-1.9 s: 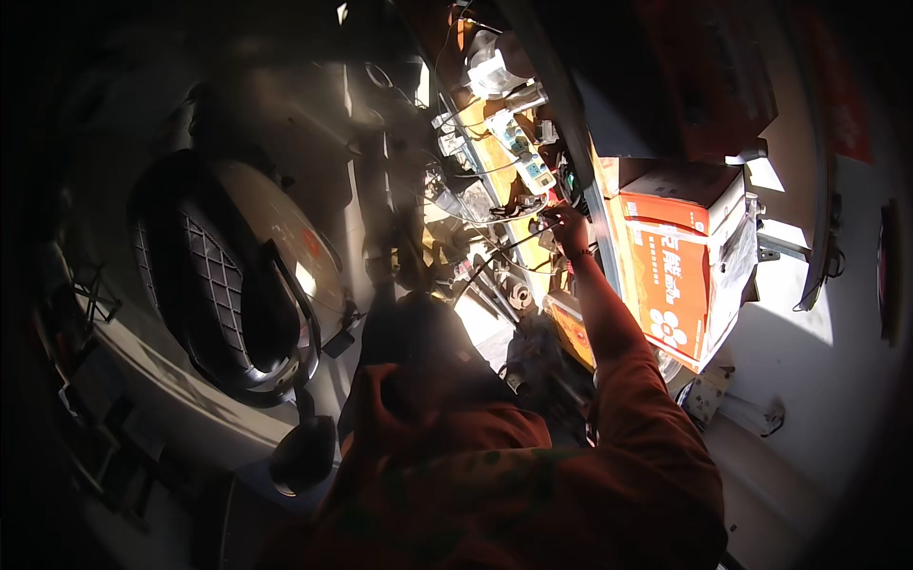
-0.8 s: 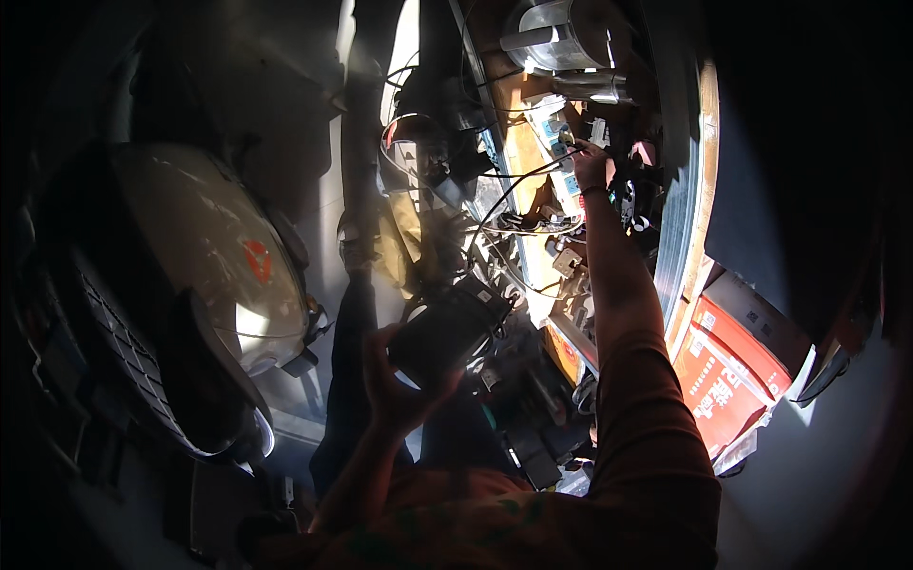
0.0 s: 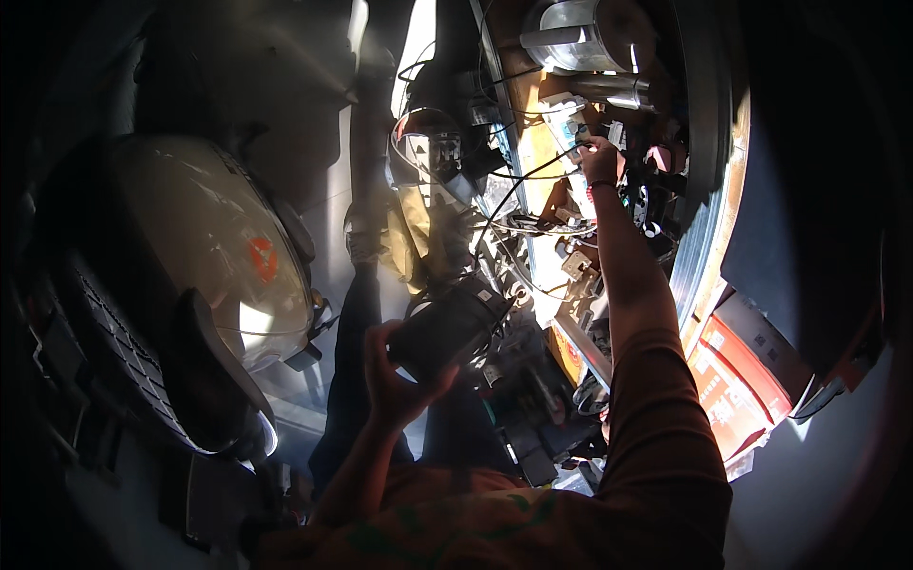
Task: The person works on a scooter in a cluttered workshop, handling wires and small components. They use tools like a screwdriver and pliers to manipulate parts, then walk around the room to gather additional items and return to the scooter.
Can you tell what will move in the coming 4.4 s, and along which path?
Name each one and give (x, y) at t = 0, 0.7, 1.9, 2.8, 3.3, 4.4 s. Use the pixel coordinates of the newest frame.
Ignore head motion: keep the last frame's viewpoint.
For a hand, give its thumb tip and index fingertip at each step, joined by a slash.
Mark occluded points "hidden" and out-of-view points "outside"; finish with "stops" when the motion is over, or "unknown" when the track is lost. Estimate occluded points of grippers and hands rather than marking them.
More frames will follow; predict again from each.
black battery charger: (445, 331) (464, 345) (490, 391) (341, 383) (402, 405) (463, 426)
left hand: (451, 370)/(404, 326) (434, 360)/(404, 341) (447, 420)/(484, 408) (324, 423)/(375, 401) (407, 455)/(401, 406) (356, 508)/(409, 445)
right hand: (574, 147)/(583, 138) (519, 358)/(510, 313) (603, 375)/(605, 369) (522, 369)/(524, 356) (454, 463)/(463, 447) (477, 495)/(484, 489)

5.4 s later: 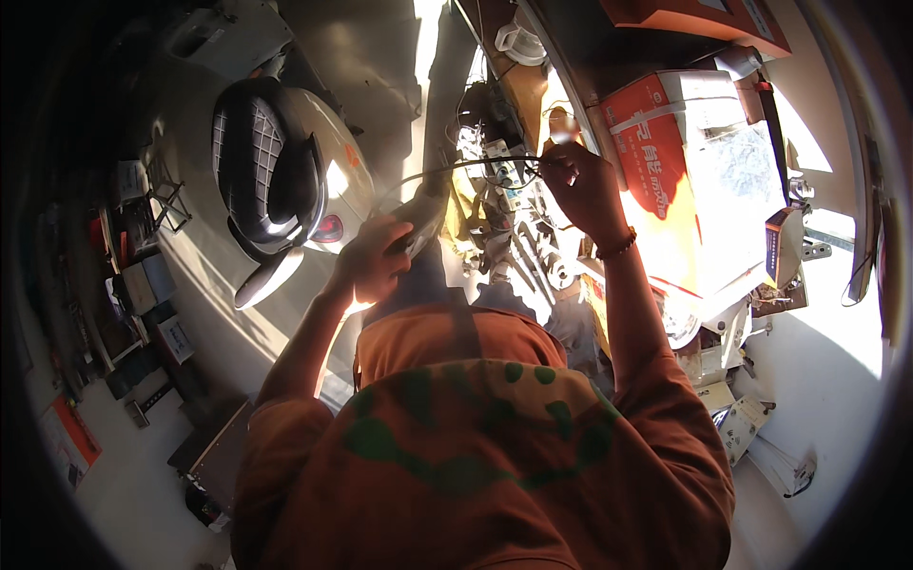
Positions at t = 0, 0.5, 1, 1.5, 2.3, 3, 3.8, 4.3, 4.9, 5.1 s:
black battery charger: (415, 224) (426, 200) (438, 174) (453, 145) (391, 141) (379, 56) (264, 73) (256, 98) (251, 101) (257, 96)
black charging cable plug: hidden hidden hidden (375, 4) hidden hidden outside (168, 43) (163, 131) (187, 145)
left hand: (394, 272)/(397, 267) (477, 323)/(493, 318) (465, 292)/(464, 291) (387, 295)/(386, 286) (295, 388)/(290, 385) (167, 366)/(165, 365) (127, 193)/(129, 191) (183, 112)/(188, 116) (243, 114)/(247, 89) (249, 106)/(255, 88)
right hand: (546, 170)/(548, 163) (463, 225)/(472, 247) (476, 173)/(475, 231) (413, 45)/(416, 80) unknown

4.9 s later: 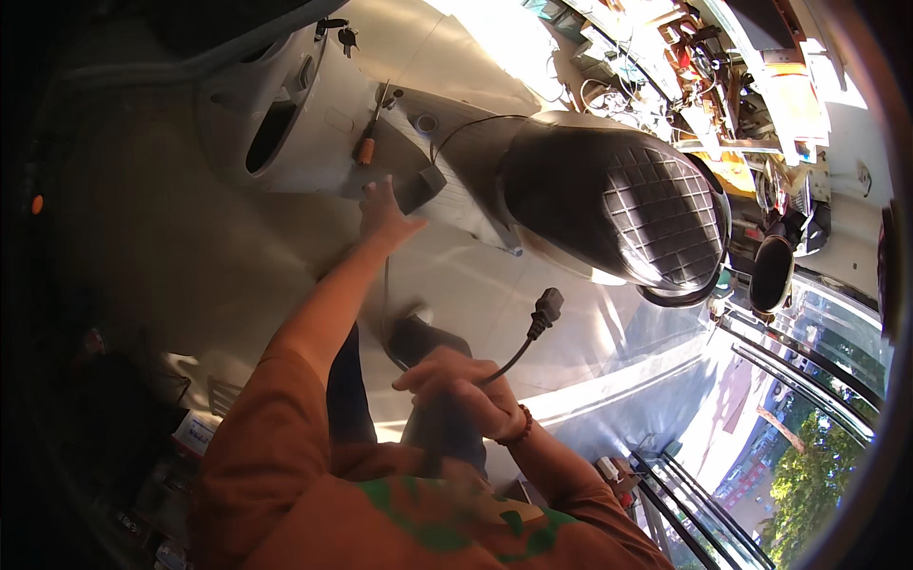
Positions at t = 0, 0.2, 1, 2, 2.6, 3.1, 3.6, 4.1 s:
black battery charger: (418, 188) (419, 176) (435, 179) (416, 172) stops
black charging cable plug: (546, 308) (505, 300) (476, 223) (458, 173) (495, 193) (507, 185) (517, 165) (512, 171)
left hand: (420, 214)/(389, 177) (421, 196)/(401, 168) (438, 164)/(432, 148) (466, 184)/(482, 185) (491, 187)/(494, 190) (506, 187)/(512, 184) (511, 174)/(514, 166) (502, 180)/(501, 175)
right hand: (458, 384)/(426, 401) (444, 359)/(426, 372) (449, 272)/(442, 266) (464, 238)/(467, 246) (528, 170)/(528, 150) (508, 154)/(509, 145) (525, 151)/(517, 142) (523, 154)/(510, 146)

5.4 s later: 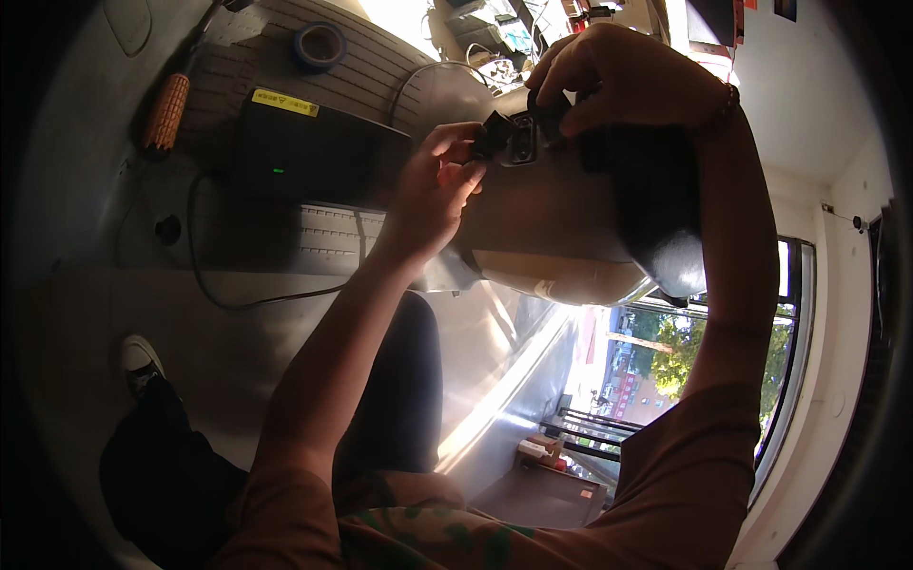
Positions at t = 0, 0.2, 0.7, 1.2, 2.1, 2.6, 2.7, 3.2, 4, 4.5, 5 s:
black charging cable plug: (494, 137) (488, 133) (482, 168) (505, 142) (510, 141) (506, 136) (507, 136) (501, 131) (491, 122) (510, 123) (510, 123)
black charging port cover: (551, 115) (548, 116) (546, 115) (551, 120) (546, 116) (542, 112) (538, 111) (524, 109) (521, 129) hidden hidden
screwdriver with textured orange handle: (171, 103) (171, 103) (171, 103) (171, 103) (171, 103) (171, 103) (171, 103) (171, 103) (171, 103) (171, 103) outside
left hand: (484, 171)/(488, 131) (437, 142)/(477, 131) (458, 161)/(487, 181) (474, 140)/(484, 133) (497, 145)/(511, 139) (491, 140)/(504, 129) (489, 133)/(510, 126) (489, 142)/(511, 113) (473, 127)/(481, 114) (543, 269)/(549, 241) (240, 24)/outside
right hand: (571, 125)/(554, 108) (575, 127)/(551, 108) (566, 126)/(543, 106) (580, 134)/(560, 126) (569, 128)/(550, 119) (563, 125)/(546, 109) (556, 118)/(540, 95) (542, 121)/(521, 98) (524, 132)/(511, 110) (677, 27)/(674, 24) (738, 115)/(711, 84)

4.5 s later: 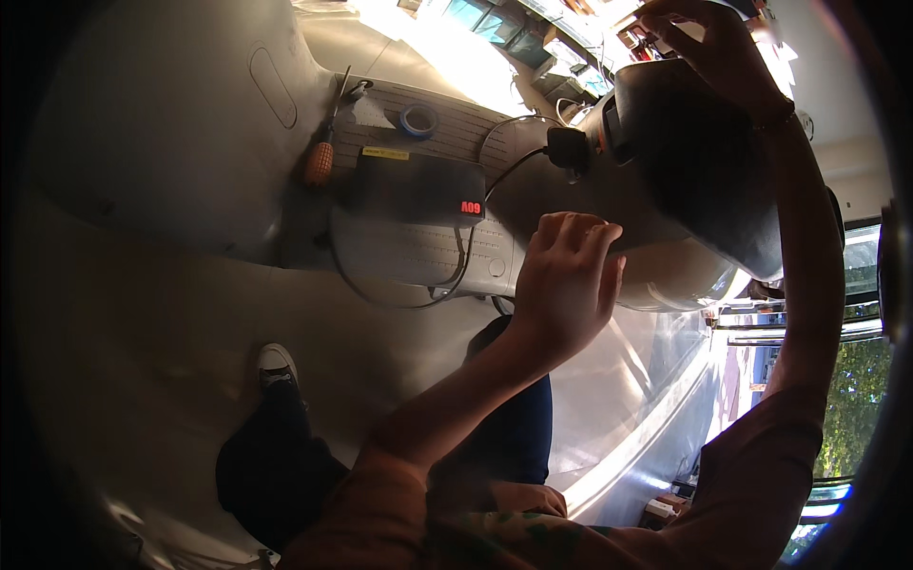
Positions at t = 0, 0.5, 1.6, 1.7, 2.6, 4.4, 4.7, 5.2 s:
screwdriver with textured orange handle: (322, 154) (368, 89) (387, 98) (406, 102) (433, 138) hidden hidden hidden
blue tape roll: (417, 123) (417, 123) (417, 123) (442, 125) (510, 154) hidden hidden hidden
left hand: (617, 257)/(615, 231) (377, 109)/(361, 92) (408, 116)/(380, 109) (423, 127)/(386, 115) (464, 142)/(460, 128) unknown
right hand: (664, 25)/(664, 24) (753, 76)/(727, 61) (762, 102)/(741, 94) (772, 110)/(751, 102) (735, 91)/(714, 91) unknown

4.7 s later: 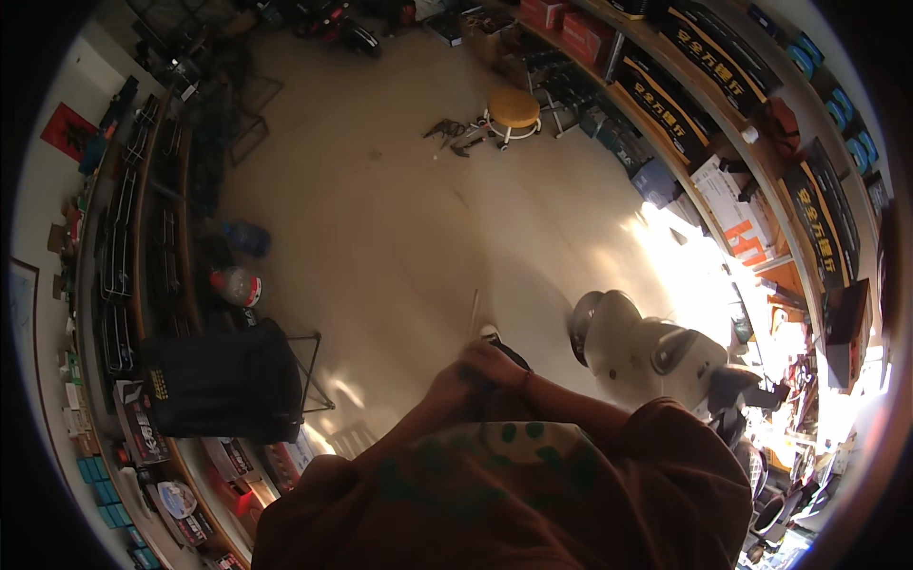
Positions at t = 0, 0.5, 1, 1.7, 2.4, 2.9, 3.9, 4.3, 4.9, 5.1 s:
screwdriver with textured orange handle: (469, 341) (416, 206) (412, 110) (410, 92) (458, 83) (471, 93) (464, 81) stops
blue tape roll: (488, 386) (445, 239) (413, 130) (410, 100) (463, 89) (476, 100) (467, 85) stops
yellow rolling stool: (514, 110) (514, 110) (514, 110) (514, 110) (513, 102) (520, 129) (503, 96) stops
black scissors: (459, 135) (459, 135) (459, 135) (459, 135) (459, 135) (459, 135) (456, 134) (459, 132) (481, 129) (481, 129)
left hand: (477, 380)/(477, 369) (424, 233)/(426, 231) (416, 117)/(415, 120) (415, 94)/(411, 96) (467, 84)/(465, 86) (478, 94)/(479, 96) (474, 85)/(471, 86) stops
right hand: (461, 357)/(461, 358) (408, 213)/(414, 218) (419, 112)/(417, 121) (483, 106)/(485, 110) (510, 125)/(514, 127) (516, 155)/(521, 157) (450, 151)/(456, 152) (452, 153)/(460, 157) (472, 146)/(479, 150) (473, 135)/(480, 137)

